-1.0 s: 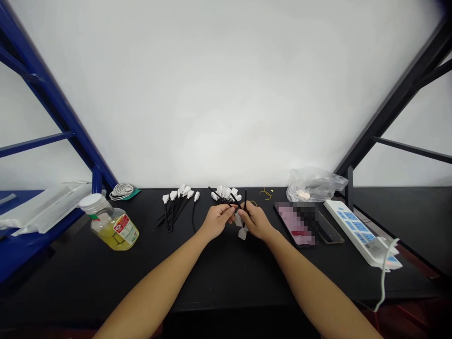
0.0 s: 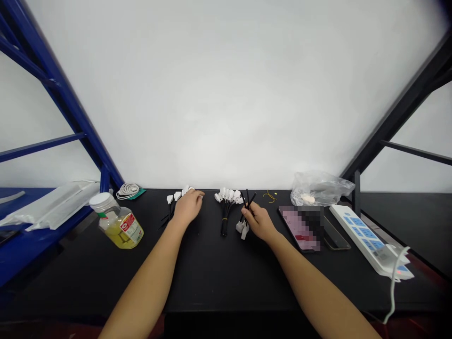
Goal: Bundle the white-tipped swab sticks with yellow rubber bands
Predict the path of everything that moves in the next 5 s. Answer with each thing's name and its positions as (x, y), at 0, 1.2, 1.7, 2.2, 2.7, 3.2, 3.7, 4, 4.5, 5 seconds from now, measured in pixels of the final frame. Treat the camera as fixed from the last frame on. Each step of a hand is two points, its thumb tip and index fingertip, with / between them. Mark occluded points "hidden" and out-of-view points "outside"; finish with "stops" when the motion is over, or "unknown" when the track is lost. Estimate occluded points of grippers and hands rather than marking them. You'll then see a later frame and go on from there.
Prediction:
white-tipped black swab stick: hidden hidden hidden hidden hidden (203, 193) (232, 208) (240, 210) hidden hidden
left hand: (202, 199)/(206, 197) (245, 216)/(244, 214) (240, 220)/(246, 219) (188, 203)/(186, 198) (185, 202)/(185, 196) (205, 193)/(210, 190) (238, 211)/(243, 214) (237, 214)/(242, 206) (192, 208)/(189, 203) (196, 189)/(203, 189)

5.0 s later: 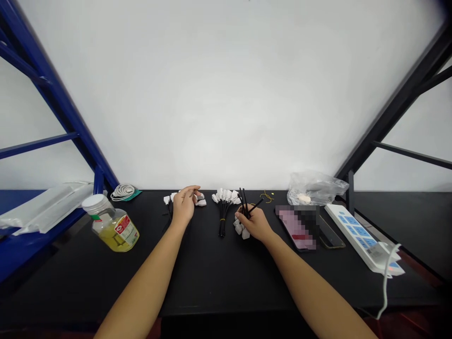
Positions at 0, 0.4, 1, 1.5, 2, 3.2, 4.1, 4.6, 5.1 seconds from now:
white-tipped black swab stick: (193, 195) (232, 215) hidden hidden hidden hidden hidden hidden hidden
white-tipped black swab stick: hidden (193, 206) (193, 206) (201, 193) (231, 206) hidden hidden hidden hidden
white-tipped black swab stick: hidden (193, 213) (193, 213) (193, 213) (193, 213) (198, 215) (201, 188) (241, 220) hidden
left hand: (193, 190)/(200, 189) (232, 210)/(237, 211) (195, 203)/(196, 199) (206, 195)/(207, 197) (232, 214)/(229, 216) (198, 211)/(201, 208) (199, 194)/(199, 194) (241, 222)/(239, 222) (185, 206)/(182, 202)

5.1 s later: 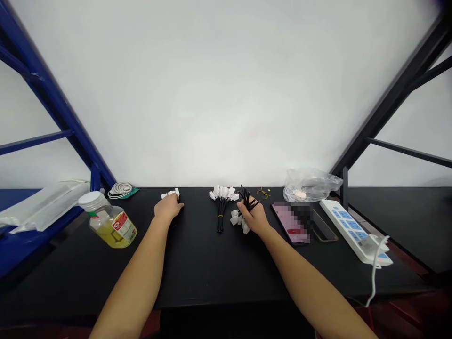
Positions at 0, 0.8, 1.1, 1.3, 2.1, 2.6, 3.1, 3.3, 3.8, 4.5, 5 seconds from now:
bunch of white-tipped swab sticks: (244, 211) (244, 211) (244, 211) (243, 212) (244, 213) (246, 211) (246, 212) (245, 212) (245, 212) (242, 214) (239, 219)
white-tipped black swab stick: hidden hidden hidden hidden hidden hidden (173, 194) (170, 190) (224, 212) hidden hidden
left hand: (183, 202)/(179, 199) (230, 208)/(231, 208) (235, 208)/(233, 211) (236, 206)/(233, 211) (241, 228)/(239, 213) (188, 192)/(182, 190) (177, 195)/(175, 191) (178, 185)/(177, 186) (232, 213)/(234, 210) (238, 223)/(236, 223) (241, 230)/(248, 221)
right hand: (239, 202)/(242, 208) (238, 204)/(238, 206) (238, 208)/(236, 206) (236, 208)/(235, 208) (236, 204)/(240, 211) (242, 199)/(245, 207) (239, 201)/(243, 209) (239, 201)/(243, 209) (238, 203)/(239, 207) (232, 210)/(238, 214) (225, 215)/(233, 215)

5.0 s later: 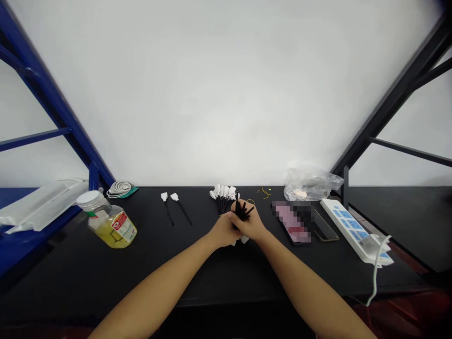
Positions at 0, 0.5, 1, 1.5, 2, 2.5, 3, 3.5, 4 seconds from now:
bunch of white-tipped swab sticks: (240, 218) (241, 221) (242, 222) (240, 222) (253, 213) (253, 209) (249, 209) stops
white-tipped black swab stick: (182, 208) (182, 208) (182, 208) (182, 208) (186, 208) (226, 193) hidden hidden hidden
white-tipped black swab stick: (168, 209) (168, 209) (168, 209) (168, 209) (168, 209) (168, 209) (168, 209) (174, 205) (180, 198)
left hand: (242, 230)/(249, 221) (241, 229)/(248, 215) (245, 228)/(245, 230) (226, 210)/(228, 202) (179, 203)/(184, 203) (226, 200)/(225, 198) (197, 196)/(197, 194) (176, 201)/(175, 205) (169, 199)/(170, 198)
right hand: (227, 214)/(235, 215) (237, 203)/(237, 217) (249, 197)/(248, 209) (236, 206)/(240, 209) (249, 194)/(251, 198) (246, 201)/(248, 197) (245, 196)/(245, 201) (244, 198)/(243, 204) (243, 198)/(243, 205)

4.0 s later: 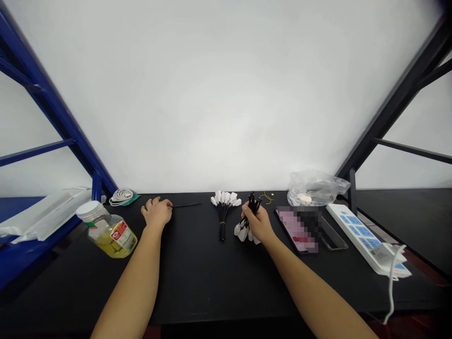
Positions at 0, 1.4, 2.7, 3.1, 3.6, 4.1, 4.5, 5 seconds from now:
bunch of white-tipped swab sticks: (250, 218) (247, 218) hidden (240, 235) (242, 234) stops
yellow rubber band: hidden hidden (248, 210) (253, 209) (258, 210) (247, 217) (241, 221) (240, 220)
left hand: (169, 207)/(171, 206) (252, 224)/(258, 219) unknown
right hand: (244, 205)/(244, 212) (240, 208)/(237, 203) (251, 206)/(250, 210) (256, 203)/(255, 202) (257, 205)/(257, 200) (246, 241)/(248, 203) (234, 244)/(237, 204) (232, 238)/(237, 201)

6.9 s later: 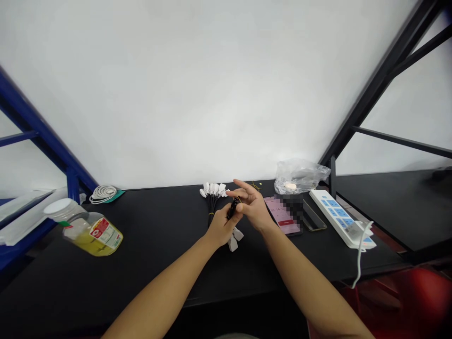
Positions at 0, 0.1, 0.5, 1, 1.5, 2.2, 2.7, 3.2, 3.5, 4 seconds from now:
yellow rubber band: (237, 201) (236, 202) (229, 209) (226, 212) (231, 206) (237, 199) (236, 198) (238, 203) (234, 203) (230, 203)
left hand: (241, 211)/(239, 215) (241, 211)/(239, 216) (241, 212)/(245, 212) (240, 215)/(244, 206) (242, 213)/(234, 212) (237, 205)/(237, 206) (235, 208)/(237, 209) (238, 208)/(240, 217) (230, 205)/(241, 205) (228, 202)/(230, 215)
right hand: (235, 206)/(234, 180) (234, 214)/(233, 179) (223, 225)/(224, 188) (219, 222)/(225, 185) (230, 208)/(230, 191) (240, 192)/(241, 187) (238, 195)/(239, 181) (241, 199)/(238, 181) (229, 206)/(229, 191) (230, 205)/(234, 186)

